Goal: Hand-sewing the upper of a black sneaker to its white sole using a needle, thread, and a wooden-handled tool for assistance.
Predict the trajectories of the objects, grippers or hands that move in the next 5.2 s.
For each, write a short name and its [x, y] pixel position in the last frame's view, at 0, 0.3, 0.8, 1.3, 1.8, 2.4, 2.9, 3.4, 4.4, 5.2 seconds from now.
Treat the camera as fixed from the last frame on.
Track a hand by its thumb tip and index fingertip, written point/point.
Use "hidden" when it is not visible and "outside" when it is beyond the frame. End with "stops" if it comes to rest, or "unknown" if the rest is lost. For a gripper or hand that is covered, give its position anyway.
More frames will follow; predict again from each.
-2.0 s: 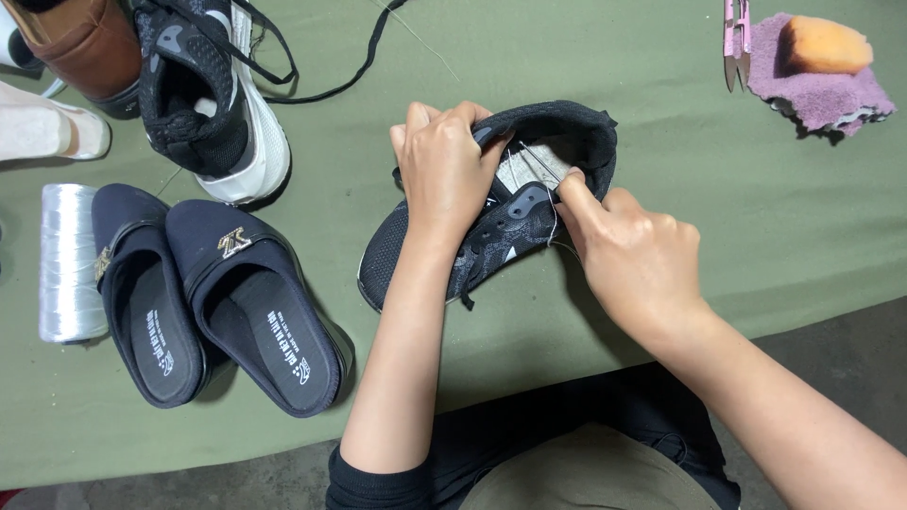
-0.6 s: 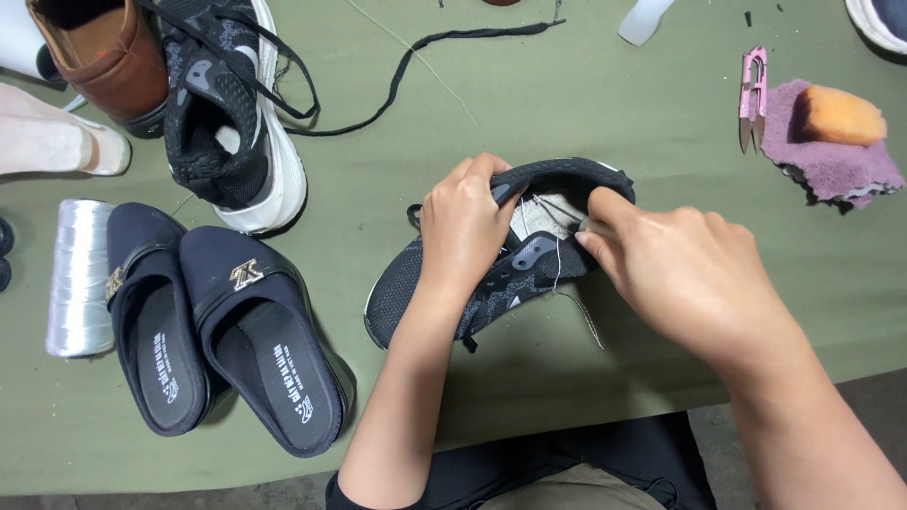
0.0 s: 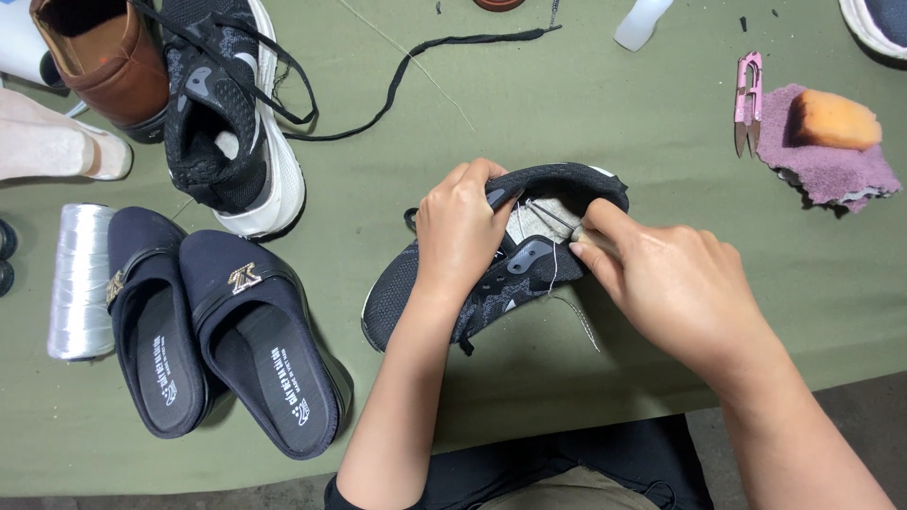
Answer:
wooden-handled awl: [581, 235] [580, 237] [575, 235] [580, 235] [586, 246] [723, 277] [722, 289] stops
white sewing thread: [554, 268] [554, 268] [554, 268] [554, 268] [554, 268] [554, 268] [555, 280] [556, 292] [563, 278] [562, 265]
right hand: [582, 244]/[611, 248] [583, 248]/[612, 253] [572, 245]/[599, 244] [573, 240]/[596, 241] [580, 259]/[606, 247] [714, 287]/[726, 267] [539, 230]/[550, 229] [545, 220]/[553, 227] [566, 231]/[560, 205] [563, 224]/[543, 202]

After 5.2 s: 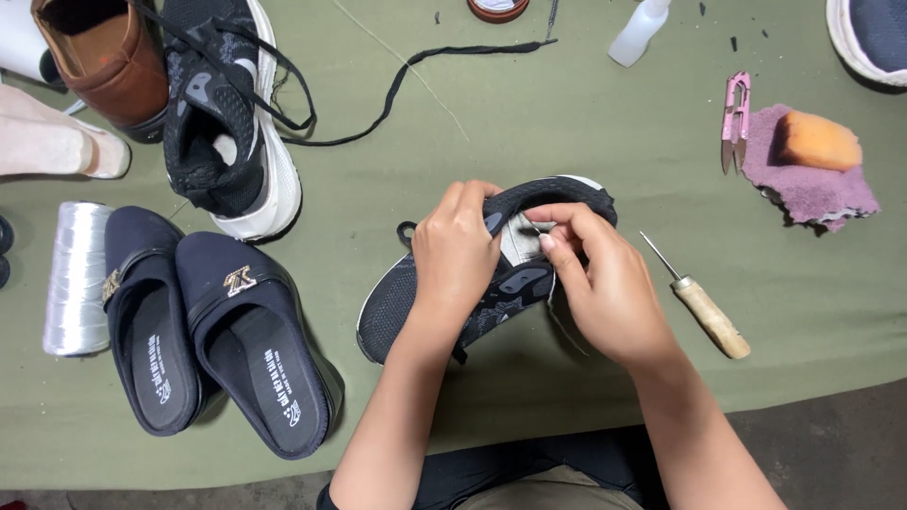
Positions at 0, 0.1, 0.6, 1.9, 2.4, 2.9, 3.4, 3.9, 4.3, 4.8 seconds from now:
black sneaker with white sole: [489, 272] [488, 272] [483, 268] [458, 256] [460, 257] [463, 254] [463, 255] [467, 256] [476, 256] [505, 307]
white sewing thread: [551, 276] [557, 270] [557, 275] [497, 215] [504, 215] [535, 254] [550, 250] [560, 247] hidden hidden
left hand: [490, 216]/[493, 200] [488, 218]/[494, 201] [472, 218]/[491, 192] [460, 172]/[467, 182] [462, 171]/[467, 180] [461, 176]/[466, 182] [460, 180]/[464, 183] [465, 190]/[464, 183] [461, 241]/[485, 207] [566, 326]/[572, 323]
right hand: [552, 238]/[534, 216] [569, 243]/[546, 223] [660, 423]/[637, 363] [495, 228]/[492, 215] [499, 221]/[494, 207] [539, 229]/[520, 226] [579, 263]/[565, 275] [598, 269]/[600, 255] [543, 264]/[537, 232] [586, 307]/[589, 327]

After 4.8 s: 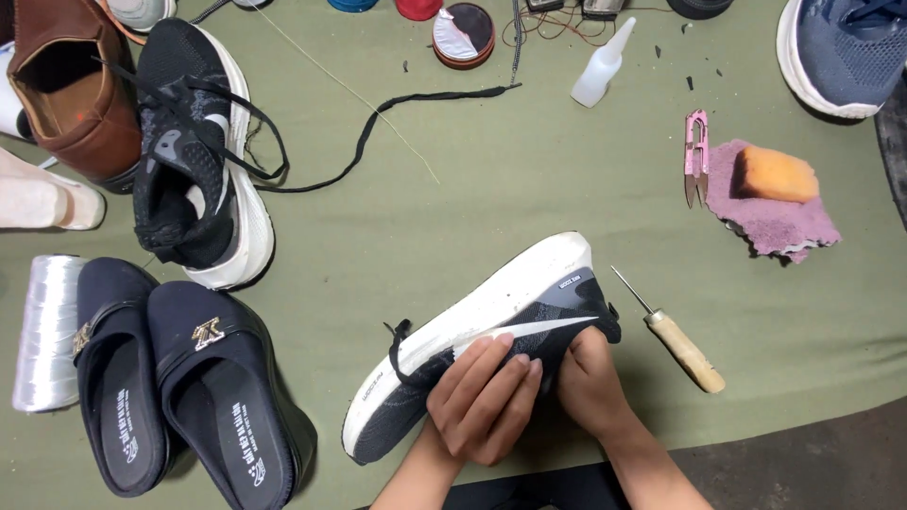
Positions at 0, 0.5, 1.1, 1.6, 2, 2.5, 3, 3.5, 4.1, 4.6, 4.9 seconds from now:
black sneaker with white sole: [479, 347] [480, 356] [472, 329] [427, 300] [427, 300] [433, 292] [412, 302] [428, 306] [335, 122] [252, 53] [318, 87]
white sewing thread: hidden hidden hidden [501, 308] [490, 306] [447, 259] hidden hidden hidden hidden hidden
left hand: [529, 373]/[537, 369] [535, 375]/[542, 378] [487, 341]/[510, 332] [463, 320]/[439, 283] [471, 356]/[472, 329] [508, 336]/[464, 301] [475, 355]/[456, 332] [488, 351]/[377, 259] [358, 153]/[226, 162] [284, 33]/[159, 86] outside/[31, 8]
right hand: [564, 340]/[568, 360] [540, 327]/[545, 346] [538, 320]/[554, 350] [670, 458]/[630, 420] [501, 332]/[505, 336] [493, 255]/[514, 273] [465, 295]/[441, 292] [549, 315]/[510, 233] [542, 348]/[550, 247] [583, 357]/[584, 285] [490, 362]/[477, 302]

